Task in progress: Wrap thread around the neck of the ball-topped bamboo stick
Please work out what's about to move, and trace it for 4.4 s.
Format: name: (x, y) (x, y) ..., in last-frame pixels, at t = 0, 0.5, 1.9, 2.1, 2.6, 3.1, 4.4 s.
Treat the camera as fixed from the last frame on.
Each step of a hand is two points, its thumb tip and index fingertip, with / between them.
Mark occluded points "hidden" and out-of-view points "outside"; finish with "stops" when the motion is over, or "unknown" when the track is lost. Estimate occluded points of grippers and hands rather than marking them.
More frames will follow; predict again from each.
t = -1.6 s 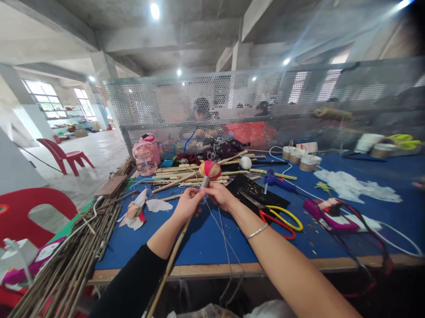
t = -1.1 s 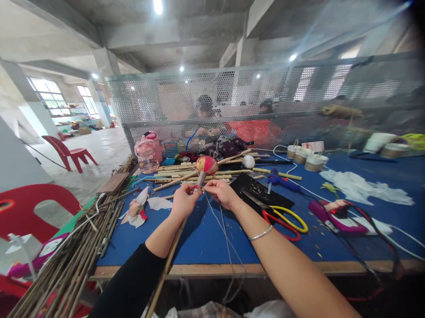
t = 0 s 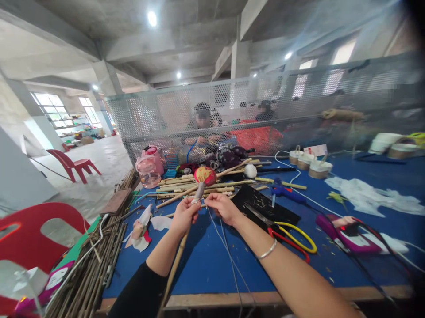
ball-topped bamboo stick: (187, 233) (190, 234) (199, 232) (194, 233) (197, 237) (190, 244) (186, 241)
left hand: (201, 200)/(195, 202) (203, 204)/(201, 209) (208, 212)/(201, 220) (205, 207)/(198, 215) (205, 206)/(209, 218) (206, 212)/(204, 210) (204, 207)/(199, 206)

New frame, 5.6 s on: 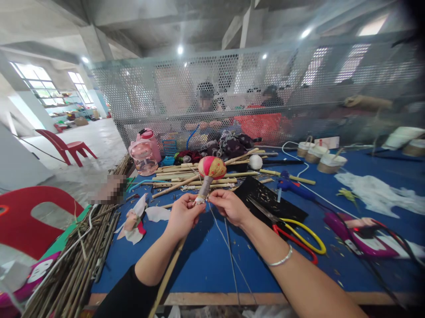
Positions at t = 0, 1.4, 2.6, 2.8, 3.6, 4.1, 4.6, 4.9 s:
ball-topped bamboo stick: (185, 235) (184, 234) (189, 233) (187, 234) (199, 236) (192, 238) (184, 235) (185, 234)
grey thread: (225, 240) (228, 245) (227, 242) (226, 241) (229, 250) (227, 245) stops
left hand: (207, 202)/(199, 201) (205, 196)/(201, 199) (208, 202)/(203, 201) (206, 201)/(201, 200) (211, 199)/(215, 208) (210, 205)/(205, 203) stops

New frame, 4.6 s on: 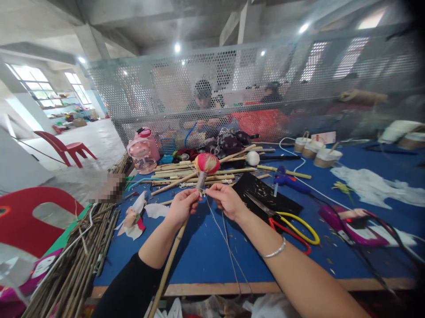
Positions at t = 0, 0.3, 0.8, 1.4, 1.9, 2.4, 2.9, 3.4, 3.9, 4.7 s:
ball-topped bamboo stick: (182, 230) (183, 228) (193, 232) (181, 233) (188, 227) (192, 235) (185, 235) (185, 236) (191, 240) (184, 236)
grey thread: (224, 237) (224, 236) (227, 242) (225, 240) (227, 242) (227, 243) (226, 240) (226, 241) (228, 245) (226, 241)
left hand: (201, 192)/(199, 194) (201, 192)/(200, 197) (200, 191)/(202, 196) (202, 193)/(196, 193) (203, 194)/(203, 196) (212, 200)/(204, 195) (203, 194)/(197, 192) (204, 197)/(204, 199) (211, 203)/(202, 194) (206, 197)/(201, 197)

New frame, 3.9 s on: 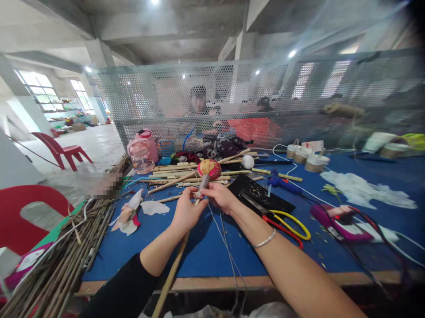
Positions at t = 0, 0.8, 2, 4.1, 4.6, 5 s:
ball-topped bamboo stick: (187, 234) (180, 228) hidden (156, 237) (157, 234) (164, 226)
grey thread: (223, 238) (221, 234) (213, 242) hidden (205, 237) (196, 226)
plain bamboo stick: (193, 174) (193, 174) (193, 174) (193, 174) (193, 174) (199, 167)
left hand: (208, 199)/(199, 191) (203, 191)/(198, 192) unknown
right hand: (198, 189)/(201, 192) (201, 188)/(204, 192) (235, 289)/(247, 312) unknown

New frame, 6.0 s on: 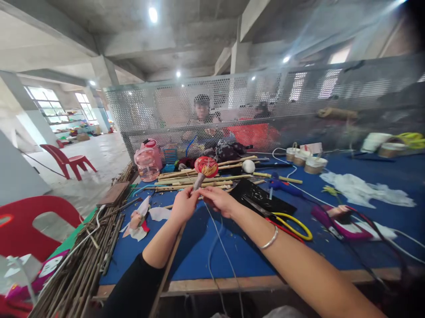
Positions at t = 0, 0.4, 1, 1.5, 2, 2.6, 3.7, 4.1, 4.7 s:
ball-topped bamboo stick: (181, 230) (184, 224) (188, 227) (198, 233) (188, 235) (197, 230) (193, 222) (192, 231) (187, 230)
grey thread: (218, 235) (219, 228) (219, 233) (223, 244) (224, 239) (223, 242) (222, 231) (224, 236) (225, 233)
left hand: (201, 191)/(199, 195) (202, 188)/(200, 193) (206, 190)/(202, 193) (209, 193)/(209, 199) (205, 194)/(198, 193) (209, 194)/(207, 198) (204, 193)/(205, 199) (209, 203)/(203, 200) (204, 195)/(199, 197)
right hand: (196, 191)/(201, 198) (210, 181)/(208, 182) (204, 191)/(207, 198) (207, 195)/(208, 197) (207, 191)/(210, 195) (206, 193)/(209, 197) (206, 191)/(205, 192) (203, 195)/(205, 197) (205, 193)/(208, 196)

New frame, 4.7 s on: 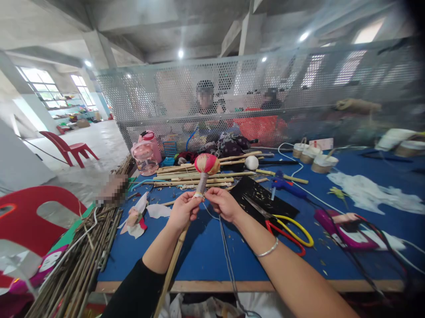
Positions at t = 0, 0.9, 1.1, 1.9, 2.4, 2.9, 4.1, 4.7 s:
ball-topped bamboo stick: (184, 231) (185, 231) (183, 230) (187, 233) (185, 230) (187, 237) (164, 219) (165, 228)
grey thread: (223, 237) (225, 235) (224, 238) (227, 239) (228, 238) (228, 243) (193, 200) (230, 207)
left hand: (203, 197)/(198, 197) (203, 197)/(197, 198) (204, 195)/(197, 197) (205, 202)/(202, 201) (204, 194)/(201, 198) (210, 197)/(206, 201) (170, 179)/(169, 186) (175, 181)/(173, 189)
right hand: (204, 194)/(207, 196) (203, 194)/(208, 198) (203, 194)/(209, 198) (202, 196)/(204, 198) (206, 193)/(210, 196) (202, 195)/(205, 198) (193, 133)/(193, 135) (229, 135)/(235, 139)

